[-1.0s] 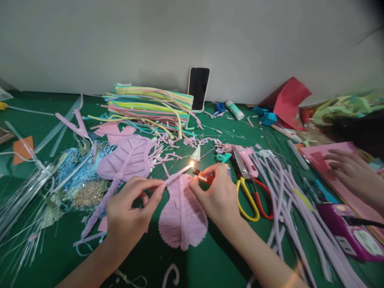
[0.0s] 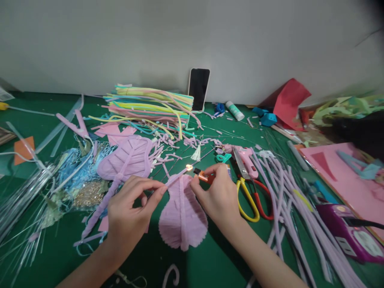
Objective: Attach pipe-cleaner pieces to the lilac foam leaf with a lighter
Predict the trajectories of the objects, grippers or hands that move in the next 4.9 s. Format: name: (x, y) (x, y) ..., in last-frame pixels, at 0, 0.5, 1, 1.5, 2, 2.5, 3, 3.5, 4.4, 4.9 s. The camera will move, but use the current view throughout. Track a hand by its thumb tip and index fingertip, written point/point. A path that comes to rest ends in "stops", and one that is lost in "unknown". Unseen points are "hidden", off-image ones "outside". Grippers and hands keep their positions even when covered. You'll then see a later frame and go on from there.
orange lighter: (203, 176) (200, 178) (197, 181) (194, 184) (196, 181) (195, 182) (202, 175) (205, 173) (212, 165) (212, 164)
right hand: (197, 177)/(207, 174) (193, 180)/(203, 177) (193, 183)/(202, 181) (189, 185)/(197, 183) (191, 182)/(200, 180) (189, 182)/(198, 181) (195, 176)/(204, 175) (198, 173)/(207, 171) (208, 166)/(215, 164) (209, 165)/(214, 164)

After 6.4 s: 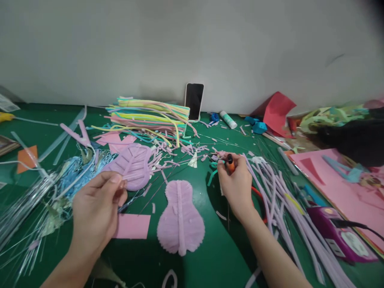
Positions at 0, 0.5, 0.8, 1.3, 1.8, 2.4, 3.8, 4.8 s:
orange lighter: (230, 166) (213, 169) (227, 161) (210, 166) (210, 163) (223, 190) (231, 183) (225, 174)
lilac pipe cleaner with thin wire core: (125, 177) (108, 171) (111, 168) (121, 166) (119, 166) (127, 174) (165, 191) (168, 189)
left hand: (123, 174)/(120, 182) (104, 166)/(95, 180) (107, 167)/(97, 179) (119, 167)/(108, 174) (117, 167)/(107, 174) (138, 176)/(131, 161) (162, 192)/(167, 195) (163, 195)/(163, 198)
right hand: (220, 161)/(224, 157) (199, 162)/(194, 170) (211, 157)/(210, 149) (203, 164)/(205, 159) (210, 165)/(210, 167) (204, 194)/(208, 198) (207, 183)/(207, 183) (211, 170)/(209, 174)

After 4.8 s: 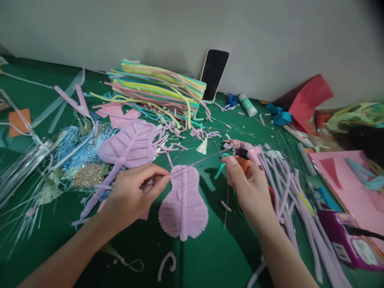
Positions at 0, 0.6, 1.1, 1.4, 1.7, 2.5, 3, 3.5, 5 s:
orange lighter: (242, 164) (244, 167) (225, 182) (222, 179) (231, 165) (221, 172) (223, 174) (216, 172) (231, 167)
lilac pipe cleaner with thin wire core: (174, 173) (180, 165) (179, 169) (176, 168) (173, 152) (136, 149) (137, 152) (140, 160) (141, 157)
left hand: (168, 179)/(168, 182) (177, 189)/(182, 187) (169, 163)/(170, 162) (165, 160)/(164, 161) (171, 147)/(172, 150) (186, 157)/(184, 158) (186, 158)/(187, 157) (191, 163)/(193, 164) (189, 162)/(191, 162)
right hand: (226, 158)/(221, 163) (223, 157)/(223, 168) (207, 170)/(208, 182) (209, 168)/(206, 183) (228, 161)/(225, 180) (215, 165)/(223, 169) (219, 169)/(227, 178) (210, 166)/(217, 174) (224, 158)/(230, 169)

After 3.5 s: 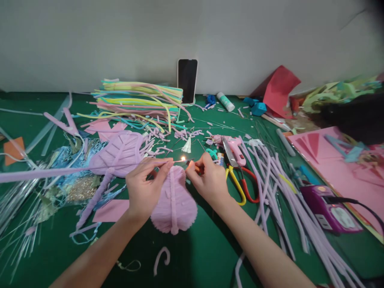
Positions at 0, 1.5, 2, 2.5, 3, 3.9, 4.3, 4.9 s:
orange lighter: (196, 168) (209, 161) (224, 158) (218, 161) (215, 158) (211, 162) (208, 164) (204, 162)
lilac pipe cleaner with thin wire core: (122, 166) (123, 163) (151, 153) (167, 162) (173, 186) (176, 187) stops
left hand: (170, 163)/(172, 163) (168, 162)/(170, 162) (161, 156)/(166, 161) (170, 161)/(171, 174) (177, 176)/(174, 190) (182, 181)/(175, 190) (183, 183)/(176, 191) (182, 186)/(174, 194)
right hand: (191, 163)/(198, 170) (201, 154)/(208, 163) (234, 141)/(229, 158) (225, 145)/(222, 160) (206, 154)/(210, 152) unknown

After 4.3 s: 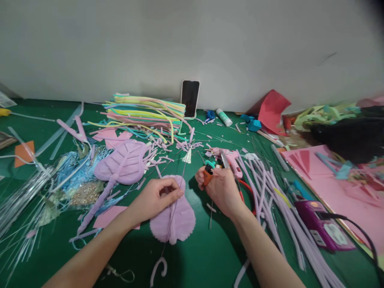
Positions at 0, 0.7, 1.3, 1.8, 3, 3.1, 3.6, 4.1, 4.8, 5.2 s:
orange lighter: (208, 175) (204, 173) (207, 155) (203, 159) (206, 153) (207, 152) (210, 150) (206, 154) (203, 161) (206, 158)
left hand: (184, 192)/(176, 200) (183, 195)/(175, 202) (179, 202)/(172, 207) (180, 201)/(172, 207) (180, 202)/(172, 210) (180, 203)/(171, 210) (180, 203)/(171, 210) (180, 202)/(171, 210) (180, 201)/(170, 209) (180, 202)/(168, 208)
right hand: (212, 167)/(204, 177) (201, 169)/(200, 172) (202, 158)/(203, 158) (199, 161)/(200, 160) (202, 155)/(203, 154) (203, 155)/(204, 154) (206, 153)/(208, 154) (202, 157)/(203, 155) (199, 164)/(200, 162) (201, 160)/(203, 159)

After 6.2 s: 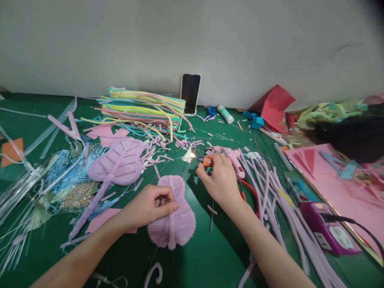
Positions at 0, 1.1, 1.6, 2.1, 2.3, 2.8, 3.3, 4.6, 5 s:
orange lighter: (206, 161) (201, 174) (211, 158) (224, 166) (218, 173) (208, 178) (196, 184) (235, 168) (233, 169)
lilac pipe cleaner with thin wire core: (175, 202) (174, 203) (173, 202) (168, 196) (165, 190) (166, 189) (169, 187) (203, 173) (203, 171)
left hand: (179, 205)/(167, 211) (179, 205)/(170, 212) (179, 205)/(171, 211) (173, 193)/(167, 202) (169, 185)/(165, 196) (169, 185)/(167, 197) (172, 187)/(168, 200) (178, 206)/(176, 207) (179, 208)/(176, 210)
right hand: (201, 164)/(203, 162) (197, 177)/(198, 175) (203, 158)/(207, 160) (208, 160)/(208, 162) (201, 163)/(197, 168) (187, 173)/(187, 177) (173, 182)/(171, 182) (212, 159)/(217, 166) (211, 159)/(213, 163)

